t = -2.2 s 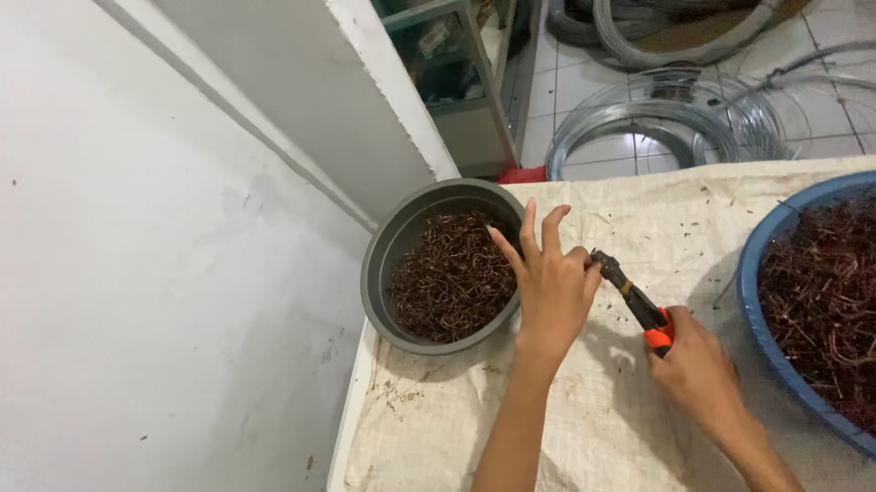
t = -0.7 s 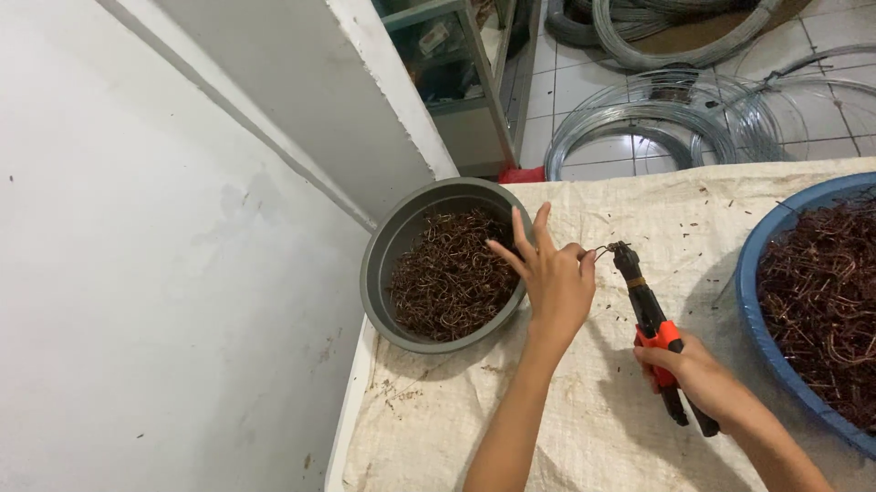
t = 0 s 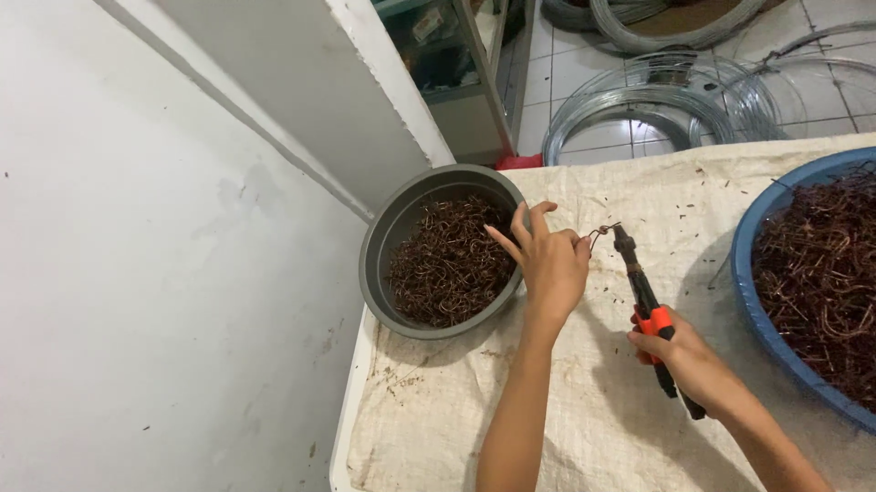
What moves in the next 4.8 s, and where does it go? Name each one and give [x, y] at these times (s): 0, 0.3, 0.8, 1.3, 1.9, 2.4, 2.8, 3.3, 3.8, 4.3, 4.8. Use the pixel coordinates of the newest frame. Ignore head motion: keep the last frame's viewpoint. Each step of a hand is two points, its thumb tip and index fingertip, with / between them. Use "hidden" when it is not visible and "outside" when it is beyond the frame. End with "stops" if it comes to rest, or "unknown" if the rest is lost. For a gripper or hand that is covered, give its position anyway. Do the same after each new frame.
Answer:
orange and black wire cutters: [650, 312] [644, 312] [647, 318] [640, 313] [637, 305] [632, 318] [636, 314] [640, 308] [653, 311] [576, 312] [576, 321]
twisted rusty wire piece: [601, 230] [603, 239] [603, 244] [604, 244] [619, 240] [622, 254] [618, 256] [644, 222] hidden hidden hidden
left hand: [586, 239]/[582, 253] [592, 248]/[585, 261] [594, 254]/[582, 262] [583, 256]/[581, 263] [593, 268]/[597, 268] [591, 273]/[592, 272] [588, 255]/[587, 252] [623, 228]/[610, 232] [678, 234]/[653, 204] [465, 259]/[461, 248] [460, 253]/[463, 252]
right hand: [627, 331]/[639, 337] [624, 334]/[631, 333] [628, 339]/[635, 341] [625, 337]/[620, 332] [617, 335]/[627, 335] [612, 342]/[622, 345] [617, 328]/[624, 338] [622, 321]/[614, 322] [618, 328]/[614, 315] [593, 342]/[571, 333] [584, 350]/[563, 336]

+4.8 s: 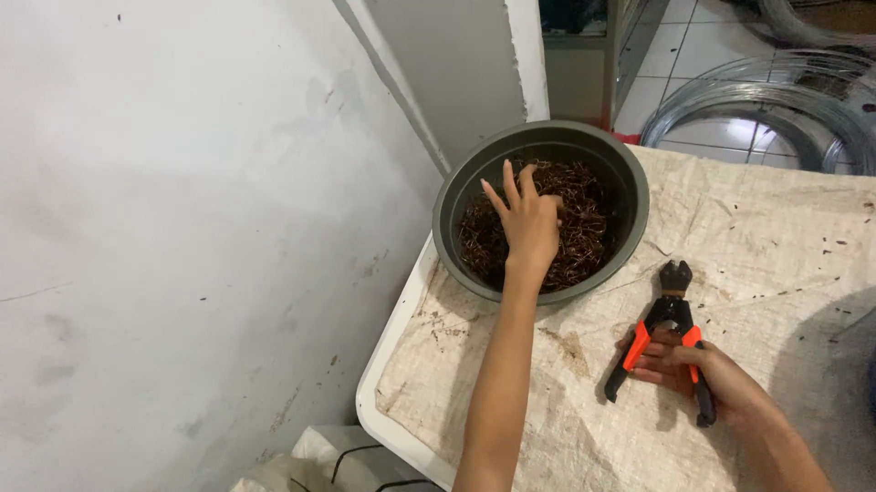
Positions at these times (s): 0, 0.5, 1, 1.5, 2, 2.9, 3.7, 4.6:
orange and black wire cutters: [667, 327] [668, 327] [671, 327] [672, 328] [666, 323] [652, 314] stops
left hand: [553, 219]/[558, 219] [557, 214]/[551, 215] [583, 233]/[577, 226] [581, 238]/[572, 247] [562, 225]/[553, 221] [535, 221]/[527, 224] [518, 246]/[513, 246] [512, 219]/[506, 217]
right hand: [662, 359]/[638, 336] [660, 353]/[634, 332] [660, 354]/[636, 333] [664, 353]/[641, 335] [652, 340]/[647, 336] [565, 231]/[569, 230] [541, 264]/[537, 256] [584, 206]/[576, 198]

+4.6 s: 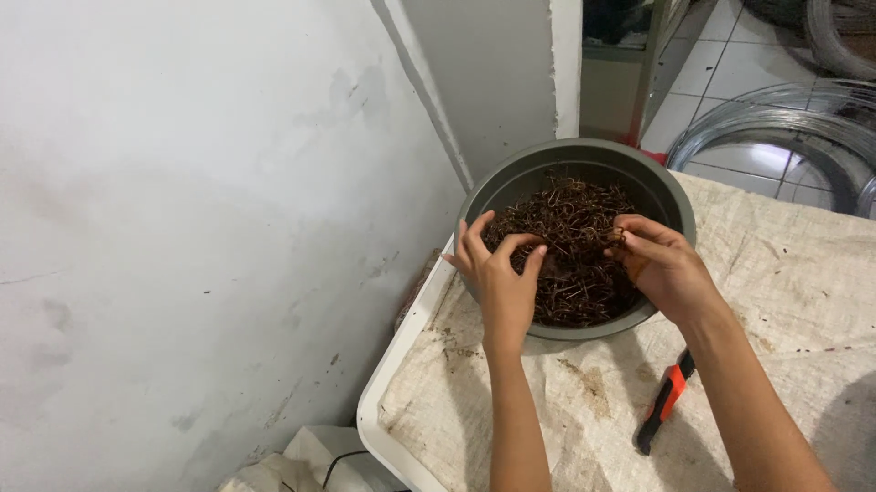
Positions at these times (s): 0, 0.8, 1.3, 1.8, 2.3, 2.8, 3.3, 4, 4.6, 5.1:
orange and black wire cutters: [686, 369] [686, 369] [686, 369] [686, 369] [686, 369] [686, 369] [686, 369] [686, 369] [691, 372] [720, 374]
looped rusty wire piece: [617, 235] [610, 230] [576, 248] [594, 243] [595, 246] [585, 246] [592, 245] [691, 269] [750, 295] [735, 286]
left hand: [544, 247]/[536, 244] [566, 241]/[558, 243] [569, 241]/[561, 240] [603, 255]/[587, 241] [596, 255]/[585, 249] [583, 252]/[572, 245] [597, 259]/[577, 253] [689, 284]/[675, 280] [735, 312]/[728, 303] [719, 301]/[713, 297]
right hand: [623, 238]/[614, 229] [617, 229]/[605, 220] [582, 261]/[585, 246] [595, 244]/[597, 238] [597, 238]/[601, 230] [592, 241]/[596, 236] [597, 242]/[602, 229] [693, 262]/[702, 251] [632, 399]/[721, 352] [676, 440]/[779, 380]

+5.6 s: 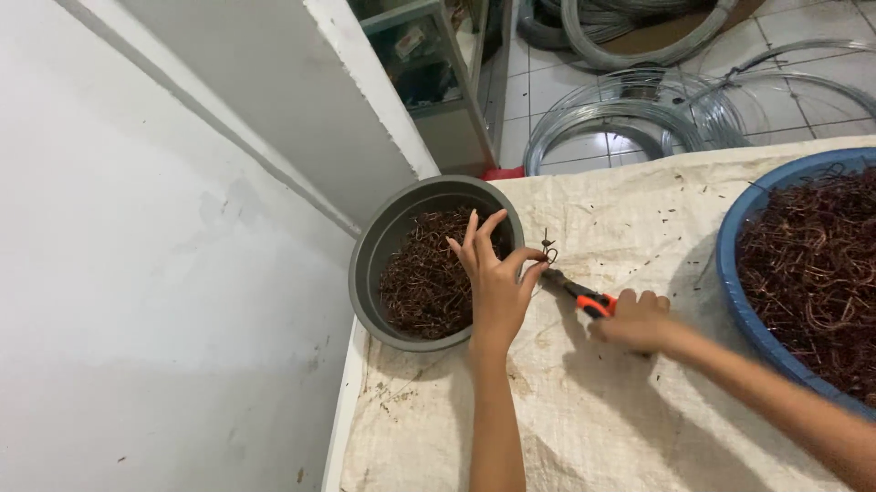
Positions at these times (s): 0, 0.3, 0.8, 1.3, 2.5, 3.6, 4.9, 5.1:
orange and black wire cutters: [593, 302] [609, 301] [633, 310] [635, 312] [649, 308] [627, 317] [631, 327] [630, 327]
looped rusty wire piece: [549, 249] [563, 249] [562, 243] [574, 247] [572, 240] [573, 251] [594, 240] [594, 243]
left hand: [549, 263]/[540, 259] [564, 262]/[554, 257] [559, 255]/[556, 254] [570, 260]/[567, 258] [569, 252]/[568, 251] [570, 258]/[567, 263] [583, 256]/[581, 260] [583, 256]/[584, 260]
right hand: [597, 342]/[627, 308] [626, 347]/[616, 343] [675, 347]/[645, 337] [661, 336]/[669, 348] [647, 342]/[641, 335] [625, 339]/[629, 322] [621, 359]/[613, 353] [623, 360]/[613, 360]

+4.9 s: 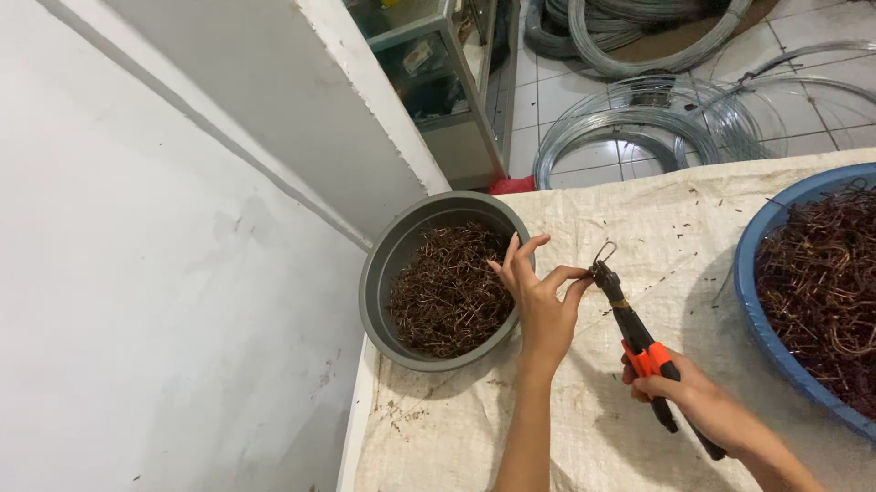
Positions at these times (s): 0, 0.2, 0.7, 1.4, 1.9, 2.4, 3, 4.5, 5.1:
looped rusty wire piece: [602, 258] [601, 261] [609, 265] [609, 269] [611, 269] [612, 274] [613, 271] [610, 267] [603, 272]
right hand: [633, 380]/[625, 373] [634, 381]/[625, 380] [632, 384]/[620, 366] [632, 386]/[622, 376] [653, 389]/[621, 375] [621, 359]/[623, 351] [629, 362]/[632, 365] [636, 375]/[636, 368] [630, 367]/[630, 363]

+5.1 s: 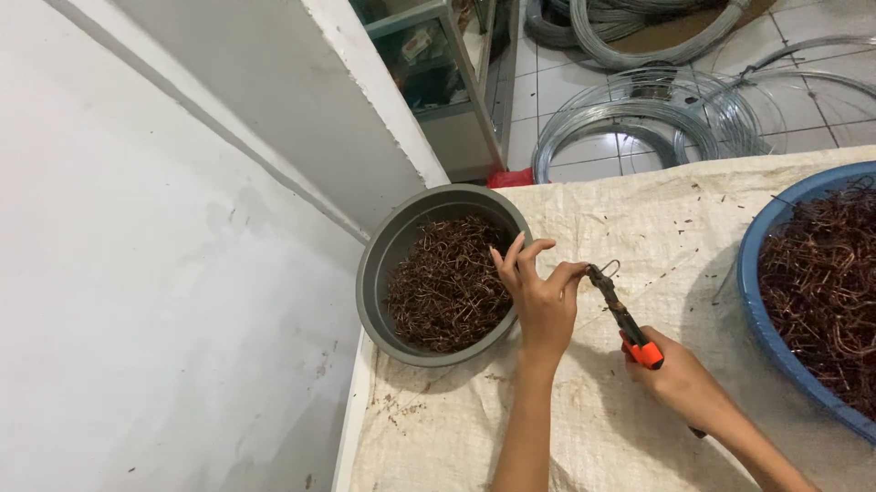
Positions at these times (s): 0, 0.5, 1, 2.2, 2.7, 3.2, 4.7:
orange and black wire cutters: [639, 342] [641, 340] [641, 339] [652, 336] [655, 337] [646, 338] [590, 328]
looped rusty wire piece: [605, 269] [607, 265] [607, 265] [632, 258] [630, 266] hidden hidden
left hand: [583, 266]/[583, 268] [585, 267]/[587, 271] [585, 267]/[587, 270] [630, 262]/[620, 257] [628, 268]/[618, 266] [703, 224]/[695, 218] [457, 280]/[449, 277]
right hand: [630, 365]/[629, 361] [635, 371]/[630, 365] [634, 371]/[626, 363] [629, 354]/[646, 357] [634, 358]/[647, 357] [636, 357]/[611, 356] [590, 364]/[566, 349]

